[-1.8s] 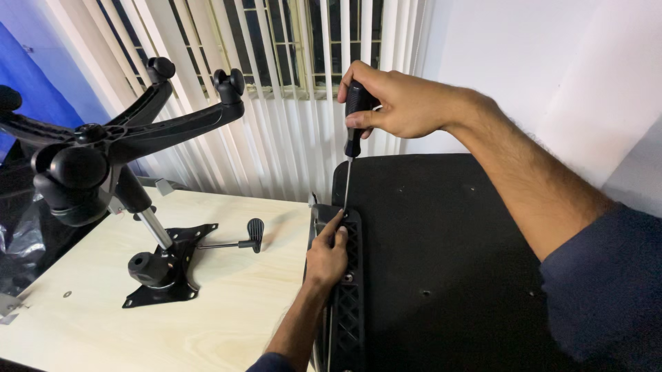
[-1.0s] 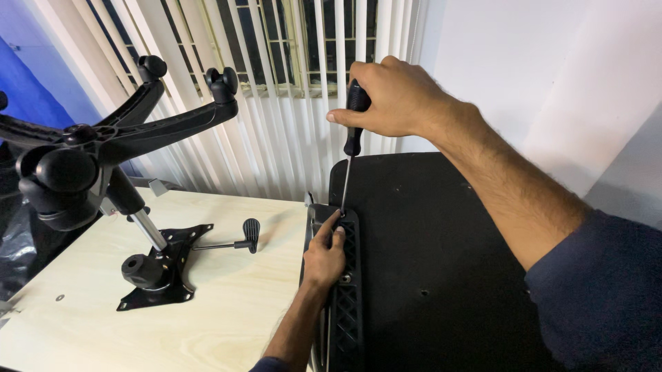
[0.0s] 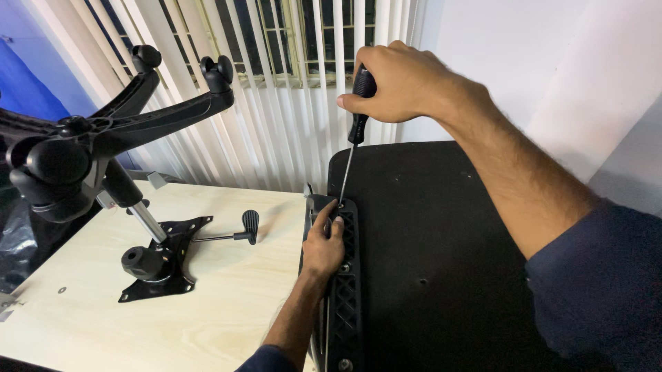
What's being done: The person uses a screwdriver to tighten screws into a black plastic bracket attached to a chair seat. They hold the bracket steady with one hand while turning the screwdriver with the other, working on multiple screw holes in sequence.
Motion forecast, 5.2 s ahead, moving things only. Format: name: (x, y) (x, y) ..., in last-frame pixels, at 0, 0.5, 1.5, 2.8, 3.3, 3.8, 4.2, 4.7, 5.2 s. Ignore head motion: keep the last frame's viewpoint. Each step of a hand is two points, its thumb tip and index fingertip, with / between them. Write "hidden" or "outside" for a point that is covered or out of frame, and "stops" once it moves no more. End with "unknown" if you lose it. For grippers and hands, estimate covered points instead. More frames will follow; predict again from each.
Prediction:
black-handled screwdriver: (358, 128) (341, 127) (352, 130) stops
right hand: (347, 103)/(371, 85) (326, 110)/(326, 83) (339, 111)/(358, 92) (339, 117)/(333, 84) (334, 110)/(358, 82) (333, 110)/(339, 84) (343, 110)/(349, 80) (339, 109)/(346, 85) (341, 115)/(344, 84)

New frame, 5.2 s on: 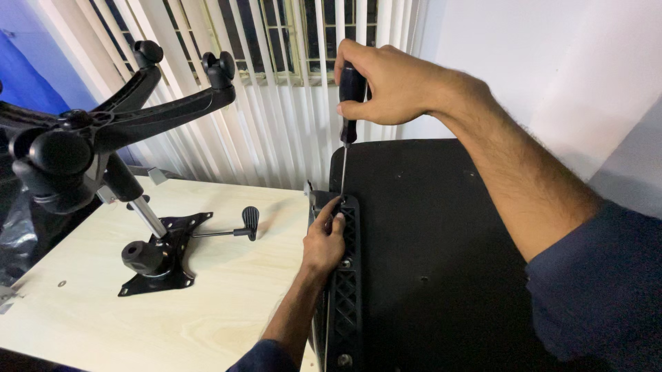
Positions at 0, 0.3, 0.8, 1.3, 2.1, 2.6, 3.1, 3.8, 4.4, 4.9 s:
right hand: (342, 110)/(345, 79) (331, 108)/(335, 82) (339, 106)/(342, 77) (335, 105)/(362, 90) (343, 110)/(347, 82) (345, 114)/(341, 88) (345, 111)/(344, 85) (333, 117)/(325, 89) (339, 114)/(344, 87) (335, 117)/(326, 79)

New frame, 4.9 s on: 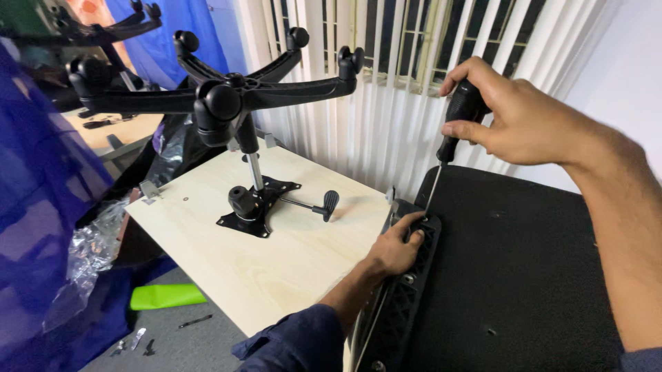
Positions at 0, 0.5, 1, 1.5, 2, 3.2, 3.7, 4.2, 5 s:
black-handled screwdriver: (449, 146) (446, 142) (456, 142) (462, 141) (469, 146) (479, 150) (477, 150) (469, 149) (458, 140)
left hand: (422, 232)/(422, 211) (419, 230)/(419, 213) (420, 233)/(421, 215) (417, 229)/(419, 211) (419, 230)/(422, 211) (416, 228)/(400, 200) (420, 226)/(418, 208) stops
right hand: (448, 133)/(452, 95) (451, 129)/(455, 103) (448, 118)/(461, 93) (461, 121)/(470, 94) (464, 116)/(495, 102) (487, 134)/(495, 108) (484, 133)/(494, 106) (470, 127)/(488, 108) (448, 117)/(456, 94)

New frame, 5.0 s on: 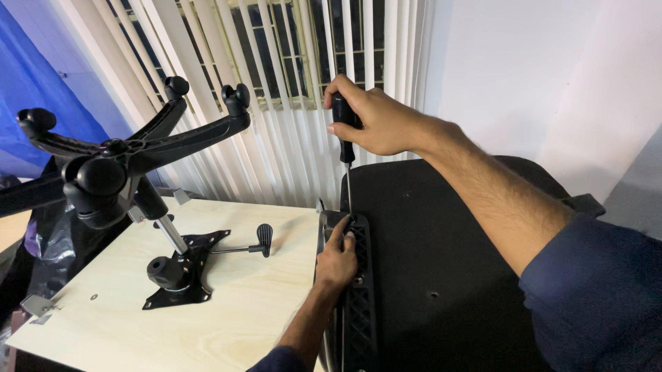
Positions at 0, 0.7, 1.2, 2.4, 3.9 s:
right hand: (331, 130)/(330, 108) (342, 128)/(347, 110) (338, 130)/(341, 109) (337, 128)/(346, 108) (349, 132)/(350, 101)

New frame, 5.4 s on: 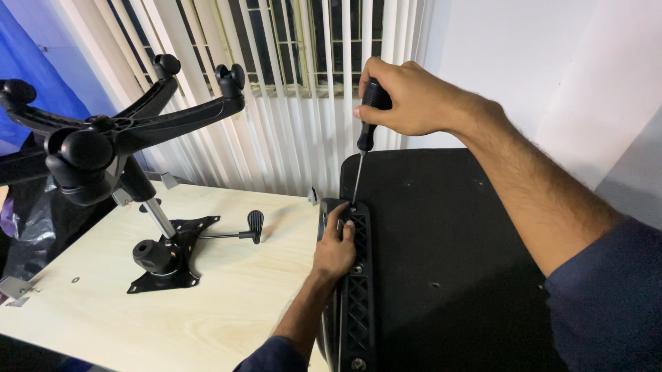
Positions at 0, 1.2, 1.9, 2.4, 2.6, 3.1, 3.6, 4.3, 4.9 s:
right hand: (361, 111)/(368, 95) (363, 112)/(370, 95) (358, 112)/(369, 94) (358, 107)/(368, 92) (358, 110)/(366, 93) (358, 106)/(377, 94) (367, 116)/(373, 83) (357, 113)/(356, 92) (361, 112)/(360, 89)

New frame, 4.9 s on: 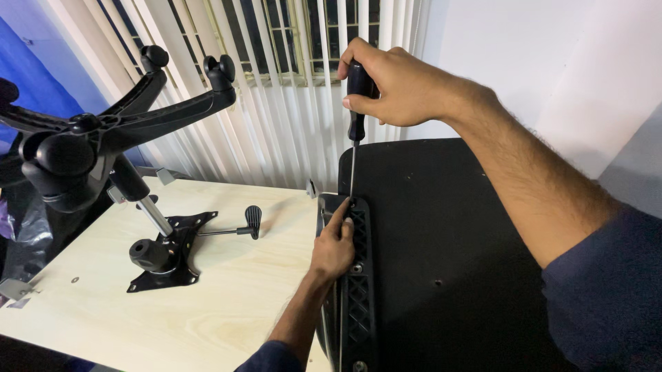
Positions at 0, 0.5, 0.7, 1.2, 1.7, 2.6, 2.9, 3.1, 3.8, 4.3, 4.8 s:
left hand: (347, 219)/(346, 200) (349, 219)/(346, 199) (348, 219)/(346, 200) (349, 219)/(346, 201) (348, 220)/(345, 202) (350, 220)/(348, 201) (350, 220)/(336, 199) (350, 220)/(340, 197) (350, 217)/(350, 199) (349, 220)/(319, 199) (349, 218)/(319, 204)
right hand: (353, 102)/(351, 77) (352, 103)/(356, 79) (347, 101)/(348, 77) (344, 101)/(340, 75) (346, 104)/(344, 78) (347, 102)/(355, 76) (347, 101)/(375, 76) (352, 111)/(357, 75) (346, 114)/(345, 81) (338, 115)/(379, 96) (350, 109)/(357, 83)

